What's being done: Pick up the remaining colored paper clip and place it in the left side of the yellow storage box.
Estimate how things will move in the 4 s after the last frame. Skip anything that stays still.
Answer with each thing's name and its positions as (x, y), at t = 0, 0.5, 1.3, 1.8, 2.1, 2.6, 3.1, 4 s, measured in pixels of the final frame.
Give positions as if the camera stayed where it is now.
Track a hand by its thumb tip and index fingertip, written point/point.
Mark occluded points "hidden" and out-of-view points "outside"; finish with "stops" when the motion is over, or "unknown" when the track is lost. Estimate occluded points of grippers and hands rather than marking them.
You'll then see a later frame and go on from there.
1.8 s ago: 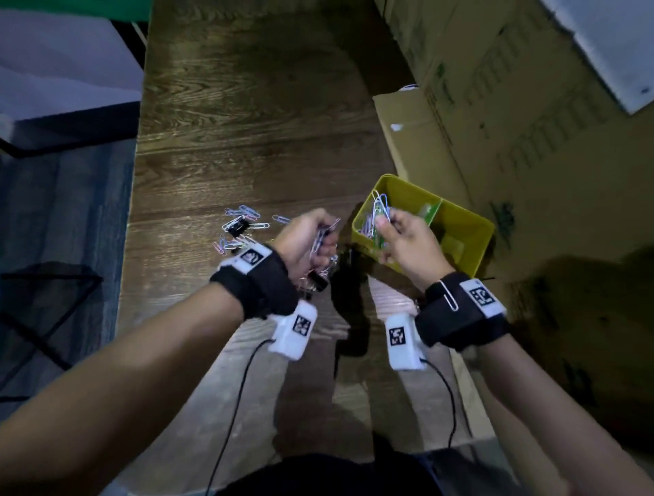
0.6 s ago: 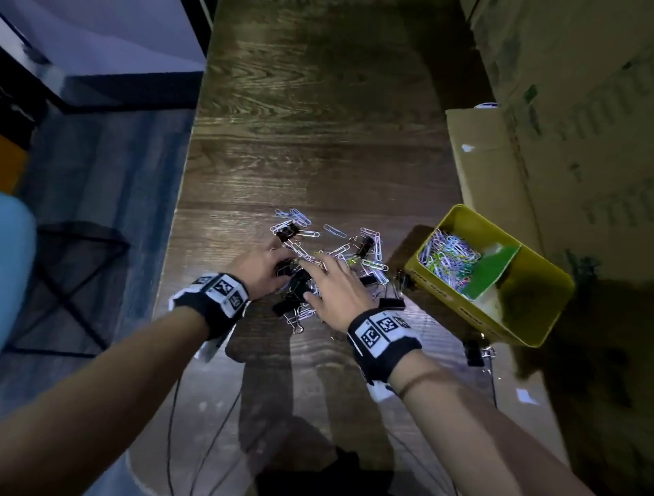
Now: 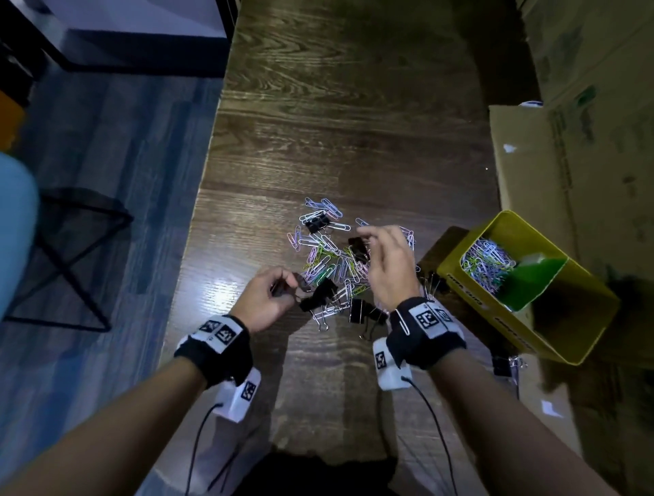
black binder clip: (317, 221) (317, 221) (317, 221) (319, 215) (310, 178) stops
black binder clip: (312, 302) (305, 303) (363, 369) stops
black binder clip: hidden hidden hidden (393, 304) (393, 304) (398, 306) (402, 308) (414, 310)
black binder clip: hidden hidden hidden (377, 310) (377, 310) (382, 316) (387, 323) hidden
bunch of colored paper clips: (325, 261) (325, 261) (325, 261) (325, 261) (325, 261) (325, 261) (339, 279) (316, 290)
left hand: (294, 301)/(298, 288) (309, 313)/(304, 300) (320, 266)/(315, 259) (314, 211)/(317, 206) (309, 182)/(307, 166) (333, 248)/(335, 224) (350, 274)/(356, 248) (312, 301)/(312, 283)
right hand: (377, 239)/(359, 229) (333, 290)/(333, 304) (381, 286)/(373, 297) (448, 356)/(447, 350) (438, 322)/(437, 308) (364, 323)/(359, 290) (376, 349)/(374, 334) (337, 296)/(331, 284)

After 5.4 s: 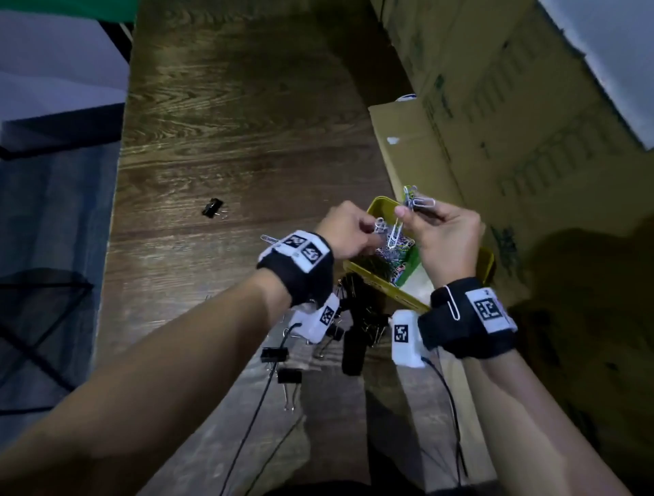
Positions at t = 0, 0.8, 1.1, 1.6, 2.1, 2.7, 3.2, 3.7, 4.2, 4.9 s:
bunch of colored paper clips: hidden (257, 315) (247, 315) (235, 319) (221, 323) (257, 284) (398, 221) hidden hidden hidden
bunch of colored paper clips: hidden hidden hidden hidden hidden (216, 327) (223, 325) (229, 324) (234, 323) (237, 327)
left hand: (384, 243)/(372, 249) (258, 307)/(275, 285) (242, 344)/(259, 327) (225, 339)/(224, 298) (220, 333)/(220, 310) (207, 306)/(204, 294) (378, 244)/(379, 232) (280, 247)/(286, 245) (241, 338)/(230, 314) (218, 357)/(224, 346)
right hand: (395, 209)/(406, 199) (316, 255)/(310, 247) (269, 325)/(260, 321) (233, 345)/(234, 290) (239, 324)/(236, 316) (249, 299)/(260, 277) (381, 228)/(397, 216) (358, 228)/(355, 217) (272, 328)/(265, 308) (251, 325)/(243, 321)

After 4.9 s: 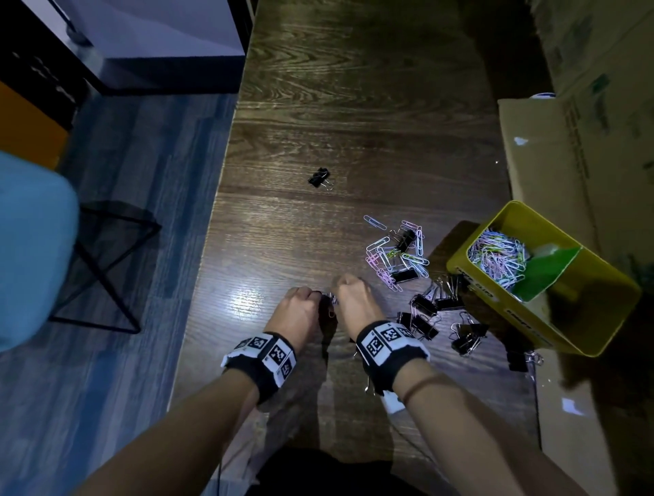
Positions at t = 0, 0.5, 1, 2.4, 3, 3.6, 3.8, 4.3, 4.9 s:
bunch of colored paper clips: (329, 302) (320, 295) (310, 288) (313, 296) (314, 307) (313, 305) (297, 293) (288, 294) (275, 293)
left hand: (307, 326)/(314, 316) (313, 298)/(315, 285) (303, 295)/(304, 290) (297, 271)/(290, 300) (310, 314)/(313, 301) (306, 310)/(296, 303) (293, 299)/(287, 302) (300, 270)/(292, 289) (291, 280)/(298, 295)
right hand: (345, 303)/(335, 297) (339, 309)/(330, 292) (347, 298)/(338, 301) (321, 284)/(326, 272) (318, 301)/(326, 298) (333, 298)/(333, 293) (337, 297)/(337, 287) (339, 298)/(335, 297) (327, 291)/(326, 290)

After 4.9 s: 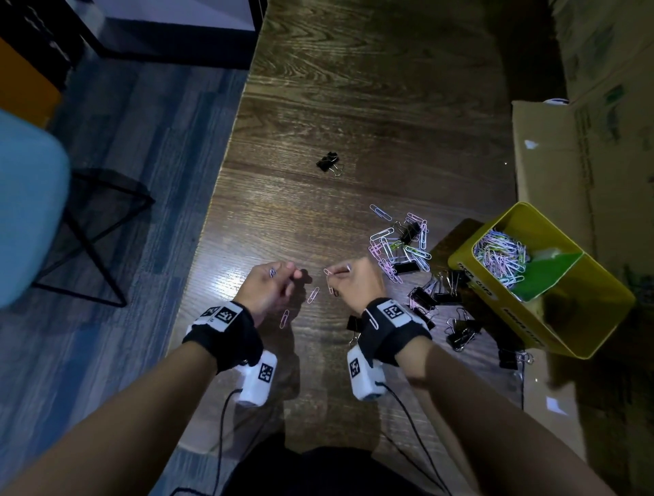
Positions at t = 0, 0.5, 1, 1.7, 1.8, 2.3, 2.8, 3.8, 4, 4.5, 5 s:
black binder clip: (410, 233) (410, 233) (410, 233) (410, 233) (410, 233) (410, 233) (410, 233) (410, 233) (410, 233) (420, 234) (403, 205)
black binder clip: (406, 268) (406, 268) (406, 268) (406, 268) (406, 268) hidden hidden hidden (405, 208) (413, 223) (394, 191)
black binder clip: (422, 299) (422, 299) (422, 299) (422, 299) (422, 299) (422, 299) (424, 301) (428, 307) (436, 318) (435, 320) (466, 332)
bunch of colored paper clips: (276, 274) (290, 311) (283, 311) (280, 310) (280, 308) (398, 282) (533, 251) hidden hidden hidden hidden
left hand: (293, 262)/(299, 278) (296, 321)/(284, 319) (291, 318)/(279, 318) (289, 318)/(277, 323) (288, 315)/(278, 324) (381, 242)/(378, 246) (548, 248)/(543, 245) (408, 226)/(420, 228) (403, 191)/(406, 210) (432, 234)/(418, 223) (414, 199)/(406, 200)
right hand: (328, 277)/(327, 275) (331, 274)/(331, 274) (338, 278)/(330, 277) (310, 296)/(316, 287) (313, 291)/(324, 289) (431, 236)/(430, 241) (536, 247)/(523, 237) (435, 311)/(430, 300) (442, 316)/(438, 309) (433, 325)/(439, 324) (463, 333)/(471, 327)

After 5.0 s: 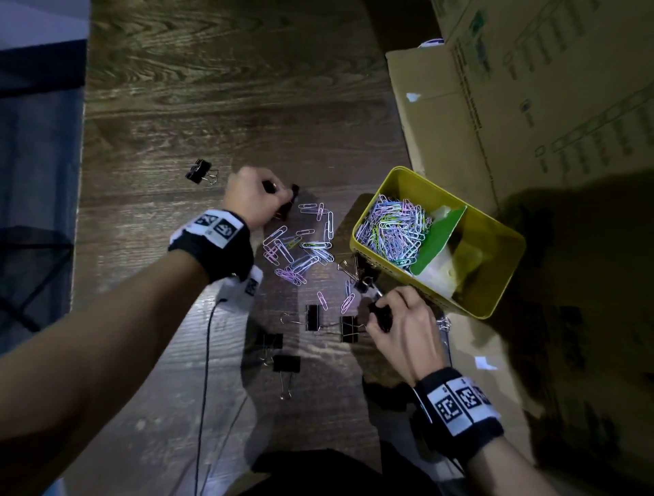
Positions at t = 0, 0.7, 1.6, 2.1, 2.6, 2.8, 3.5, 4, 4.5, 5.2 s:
black binder clip: (286, 199) (271, 178) stops
black binder clip: (269, 187) (247, 170) stops
black binder clip: (313, 317) (313, 317) (313, 317) (290, 314) (278, 311) stops
bunch of colored paper clips: (299, 252) (306, 255) (294, 255) (301, 257) (296, 256) (290, 259) (289, 261) (350, 205) (407, 215) hidden
left hand: (290, 191)/(283, 194) (324, 231)/(330, 200) (329, 297)/(348, 272) (309, 291)/(320, 279) (284, 272)/(291, 234) (282, 290)/(284, 230) (272, 266)/(268, 262) (326, 220)/(324, 211) (392, 226)/(398, 210) (274, 260)/(277, 240)
right hand: (373, 320)/(380, 311) (347, 327)/(354, 290) (357, 349)/(368, 321) (344, 354)/(348, 327) (314, 284)/(308, 246) (293, 296)/(317, 226) (295, 274)/(296, 263) (348, 222)/(363, 197) (400, 215)/(417, 199) (327, 290)/(318, 295)

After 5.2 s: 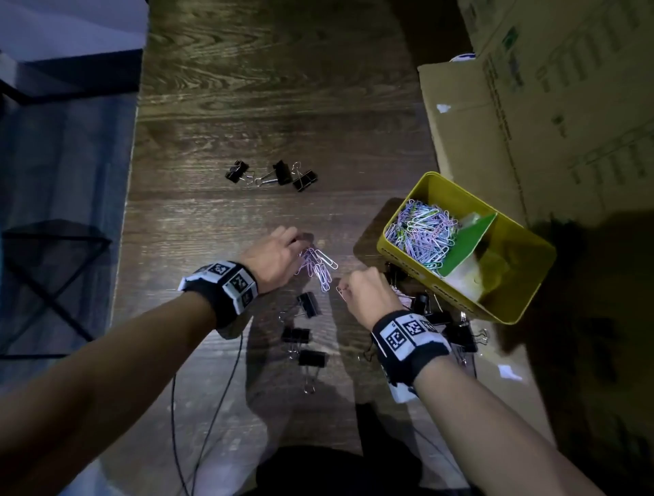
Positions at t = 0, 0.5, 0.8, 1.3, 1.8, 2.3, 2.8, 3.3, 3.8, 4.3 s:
bunch of colored paper clips: (318, 265) (314, 262) (314, 266) (308, 261) (341, 233) (442, 224) hidden hidden hidden hidden
few colored paper clips: hidden hidden hidden hidden (315, 270) (315, 270) (315, 270) (315, 276) (322, 273) (445, 211)
left hand: (304, 258)/(307, 239) (302, 277)/(313, 258) (304, 272)/(312, 264) (297, 261)/(300, 254) (326, 224)/(327, 215) (423, 236)/(429, 227) (293, 257)/(309, 244) (303, 281)/(317, 261) (318, 275)/(316, 278) (438, 217)/(437, 206)
right hand: (353, 290)/(344, 294) (331, 279)/(327, 251) (333, 273)/(330, 270) (320, 272)/(325, 269) (344, 253)/(346, 242) (430, 236)/(441, 228) (339, 275)/(331, 262) (336, 280)/(329, 276) (339, 279)/(327, 271) (448, 208)/(447, 194)

